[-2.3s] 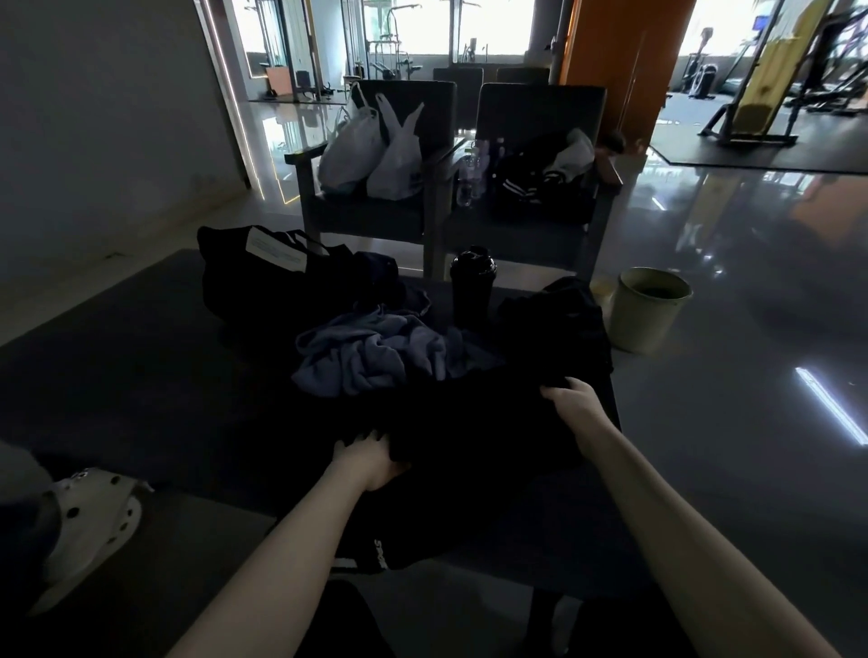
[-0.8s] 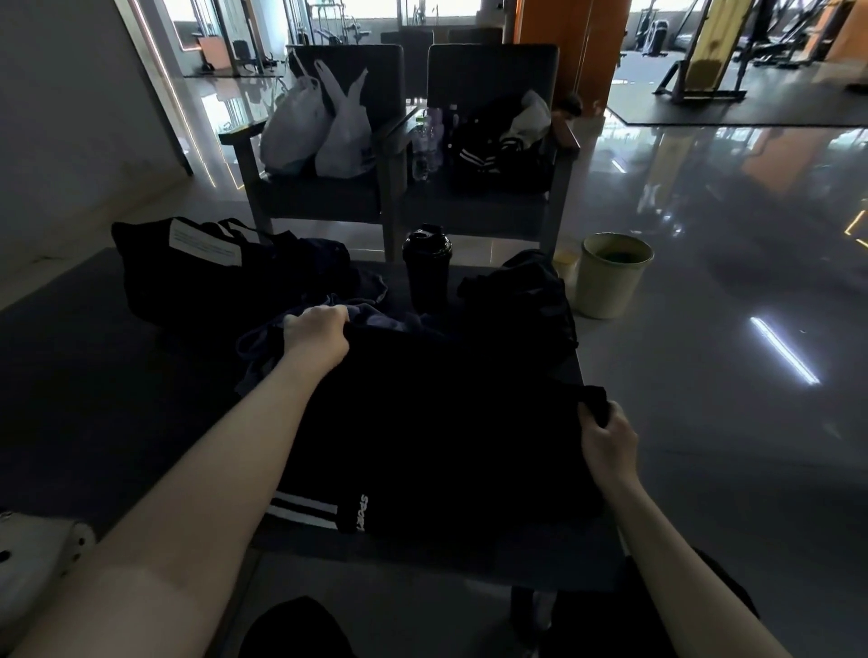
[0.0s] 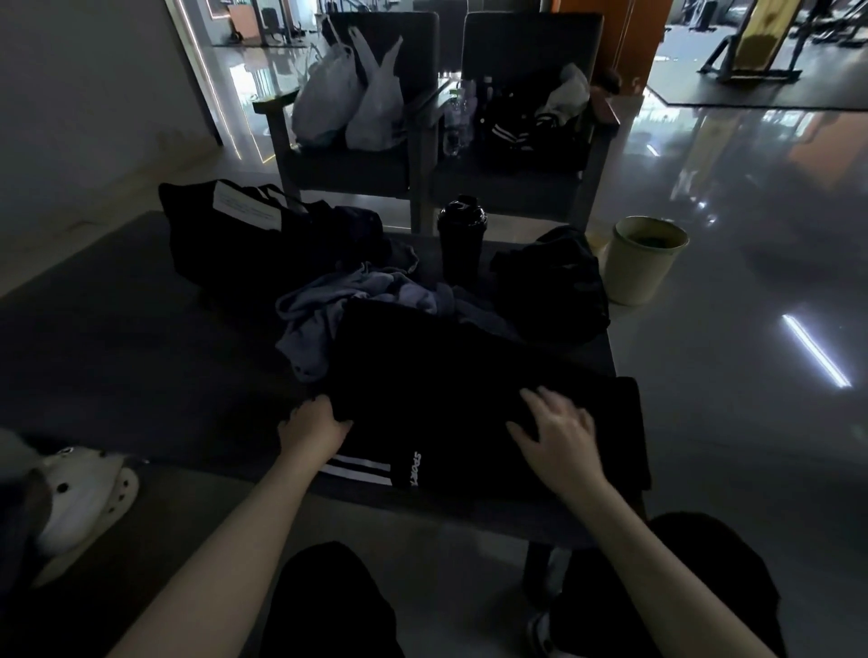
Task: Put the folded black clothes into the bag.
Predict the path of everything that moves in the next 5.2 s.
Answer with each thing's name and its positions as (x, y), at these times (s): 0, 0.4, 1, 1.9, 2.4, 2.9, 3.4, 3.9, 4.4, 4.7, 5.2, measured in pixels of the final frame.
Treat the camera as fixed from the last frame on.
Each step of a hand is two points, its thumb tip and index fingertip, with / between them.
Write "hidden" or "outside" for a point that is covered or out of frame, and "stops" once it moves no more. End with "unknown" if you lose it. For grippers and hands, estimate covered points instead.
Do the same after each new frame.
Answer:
black shorts with white stripes: (468, 407) (467, 407) (489, 406) (478, 392) (453, 390) (444, 387) (446, 392) (425, 406) (404, 408) (420, 404) (426, 401)
left hand: (351, 415)/(332, 411) (344, 410)/(336, 404) (380, 365)/(389, 363) (363, 366)/(355, 376) (340, 382)/(305, 383) (315, 395)/(309, 404) (319, 434)/(293, 430) (308, 422)/(310, 431) (304, 415)/(296, 425) (266, 417)/(264, 418) (424, 454)/(417, 445)
right hand: (511, 420)/(527, 383) (495, 457)/(504, 415) (400, 405)/(405, 390) (596, 372)/(569, 390) (543, 393)/(548, 401) (442, 424)/(454, 406) (433, 419)/(444, 402) (380, 324)/(392, 305) (385, 326)/(392, 300) (409, 435)/(412, 408) (532, 416)/(565, 405)

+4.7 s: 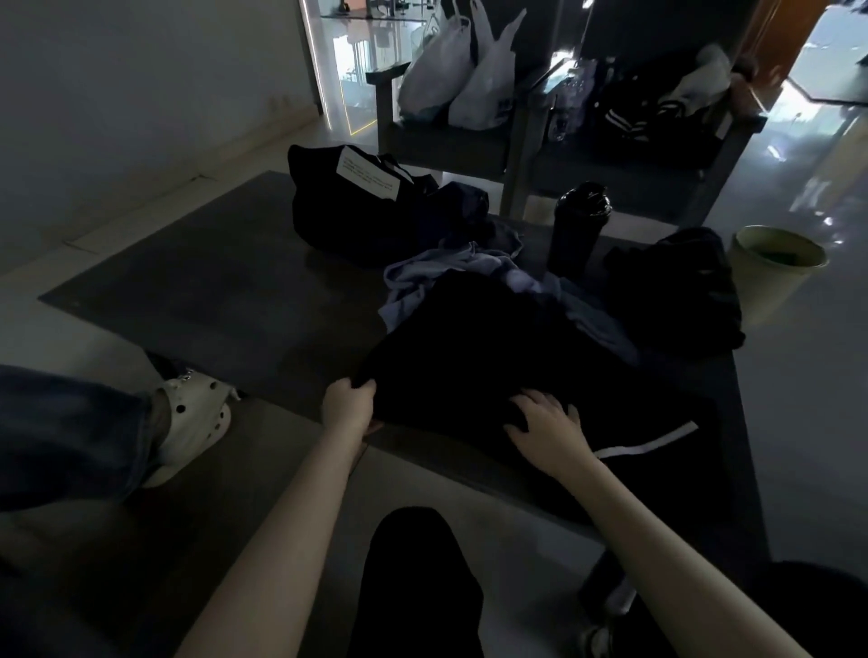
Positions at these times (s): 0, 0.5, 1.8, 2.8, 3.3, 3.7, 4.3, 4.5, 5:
black shorts with white stripes: (522, 393) (529, 391) (527, 407) (510, 399) (552, 421) (570, 423) (575, 417) (572, 411) (561, 415)
left hand: (373, 379)/(368, 380) (524, 444)/(513, 433) (398, 403)/(400, 404) (384, 391)/(379, 402) (415, 426)/(412, 430) (422, 384)/(408, 359) (440, 379)/(440, 376) (446, 354)/(444, 377) (421, 376)/(411, 391)
right hand: (508, 422)/(511, 396) (645, 427)/(681, 422) (523, 334)/(541, 304) (496, 375)/(520, 343) (551, 427)/(575, 393) (562, 466)/(564, 432) (586, 461)/(591, 456) (590, 441)/(597, 444) (605, 461)/(635, 446)

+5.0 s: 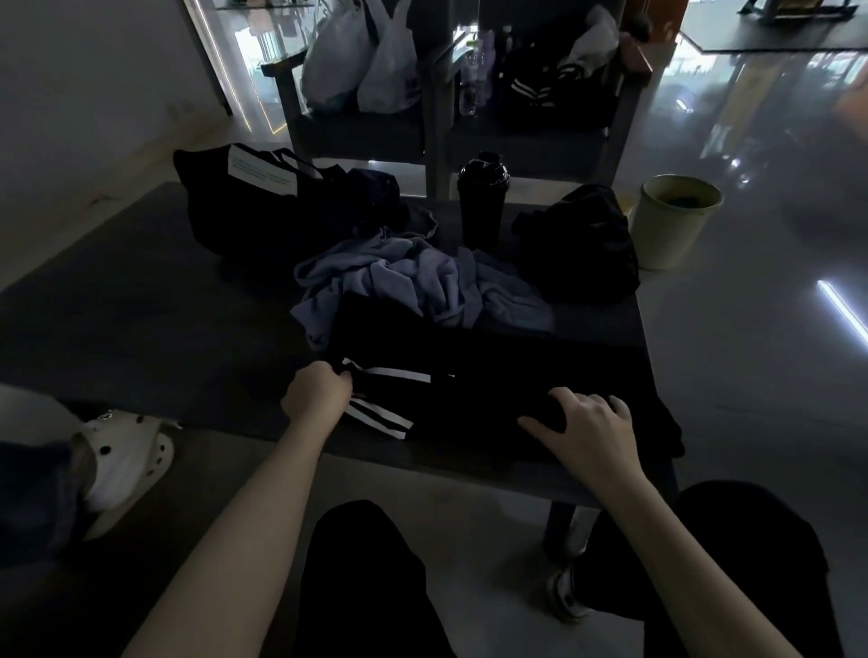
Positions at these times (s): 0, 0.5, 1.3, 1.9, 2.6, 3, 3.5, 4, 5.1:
black shorts with white stripes: (481, 383) (482, 384) (496, 390) (500, 384) (485, 398) (498, 399) (563, 417) stops
left hand: (343, 369)/(336, 386) (340, 365)/(325, 366) (479, 410)/(469, 376) (524, 427)/(508, 390) (455, 404)/(460, 405) (509, 410)/(484, 393) (526, 424)/(536, 383) (528, 423)/(528, 390) (485, 421)/(490, 401)
right hand: (523, 418)/(551, 398) (546, 399)/(560, 414) (641, 406)/(670, 397) (627, 345)/(639, 329) (506, 386)/(496, 396) (527, 423)/(544, 405) (574, 455)/(607, 467) (568, 519)/(584, 438) (628, 522)/(620, 421)

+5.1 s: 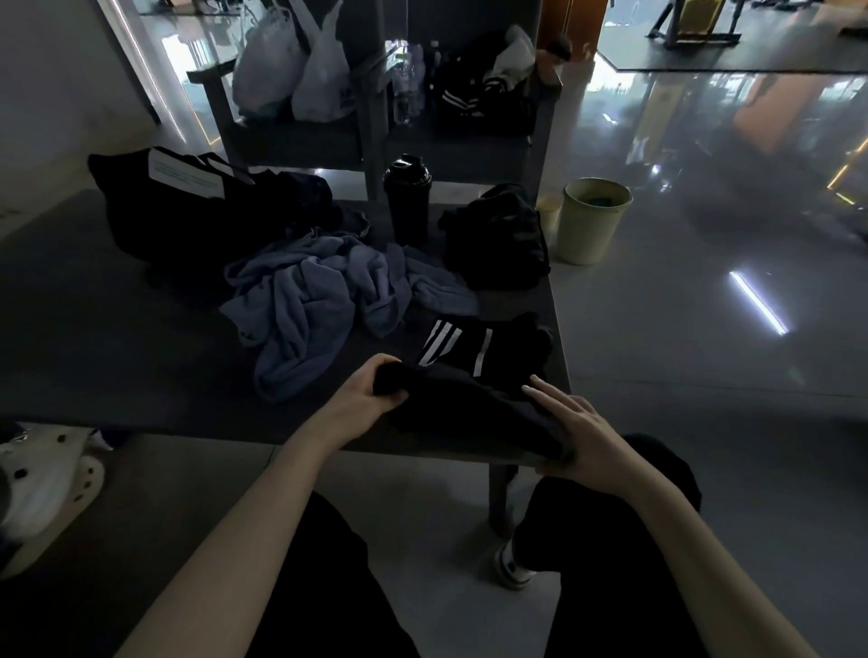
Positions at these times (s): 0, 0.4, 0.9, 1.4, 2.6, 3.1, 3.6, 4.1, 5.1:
black shorts with white stripes: (477, 387) (466, 367) (478, 374) (477, 377) (505, 255) (506, 235) (504, 223) (502, 225) (506, 195)
left hand: (407, 394)/(410, 375) (426, 377)/(418, 358) (428, 363)/(420, 380) (448, 367)/(418, 371) (485, 211)/(483, 188) (508, 203)/(513, 179) (504, 220)/(481, 201) (499, 206)/(476, 207) (498, 176)/(496, 165)
right hand: (534, 469)/(525, 383) (509, 388)/(509, 400) (535, 353)/(538, 377) (511, 363)/(531, 353) (537, 259)/(534, 260) (523, 244)/(526, 247) (518, 216)/(527, 221) (514, 202)/(519, 223) (509, 178)/(506, 194)

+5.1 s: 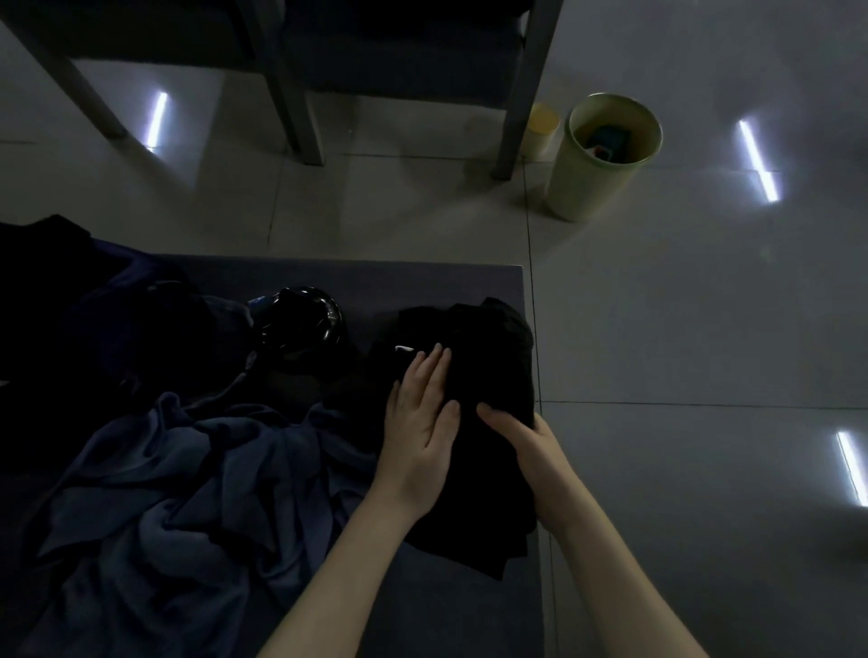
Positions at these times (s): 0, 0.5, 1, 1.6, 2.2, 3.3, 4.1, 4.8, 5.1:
black shorts with white stripes: (468, 441) (487, 539) outside outside outside outside outside outside outside
navy duffel bag with white labels: (102, 332) (102, 332) (102, 332) outside (73, 347) (162, 356) (188, 345) stops
left hand: (454, 398)/(452, 347) (444, 481)/(356, 377) outside outside outside outside outside outside outside
right hand: (474, 407)/(470, 387) (529, 487)/(503, 430) outside/(30, 570) outside outside outside outside outside outside

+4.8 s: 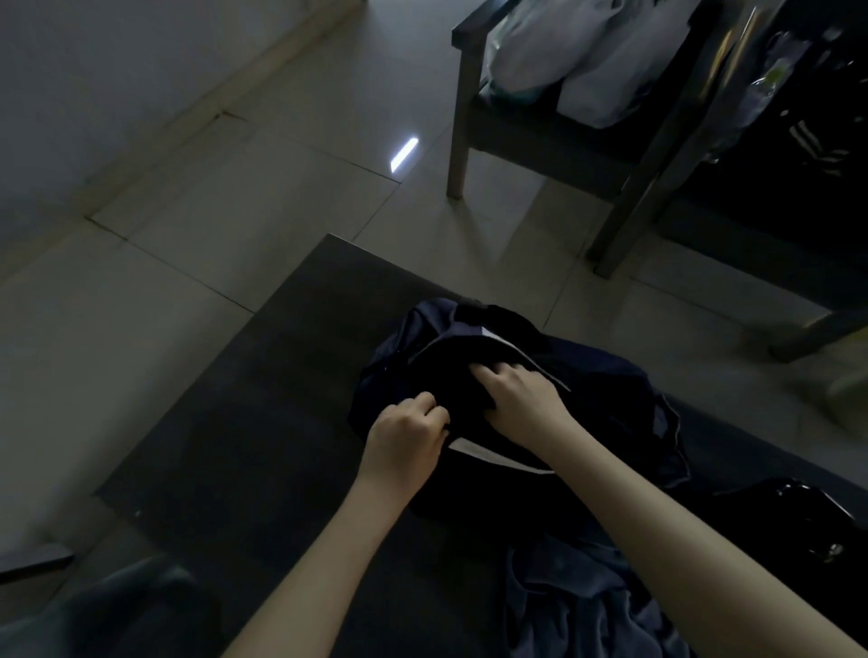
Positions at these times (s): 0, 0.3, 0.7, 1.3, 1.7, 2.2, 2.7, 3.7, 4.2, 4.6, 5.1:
black shorts with white stripes: (461, 380) (477, 399) hidden hidden hidden hidden hidden hidden hidden hidden hidden
folded black garment: (814, 604) (814, 604) (814, 604) (814, 604) (814, 604) (837, 611) (861, 636) (673, 515) (581, 460) (525, 422) (491, 379)
navy duffel bag with white labels: (509, 414) (506, 408) (488, 411) (424, 386) (424, 386) (424, 386) (424, 386) (443, 397) (475, 410) (508, 422) (502, 423)
left hand: (438, 443)/(439, 434) (457, 452)/(456, 433) (567, 470)/(563, 449) outside outside/(865, 585) outside/(821, 577) (860, 640)/(839, 590) (522, 450)/(522, 419) (505, 367)/(499, 360) (510, 321)/(497, 329) (470, 445)/(463, 433)
right hand: (480, 396)/(466, 353) (487, 418)/(484, 378) (625, 504)/(621, 460) outside outside outside outside (740, 573)/(756, 518) (644, 498)/(644, 440) (585, 451)/(564, 409) (557, 374)/(548, 351)

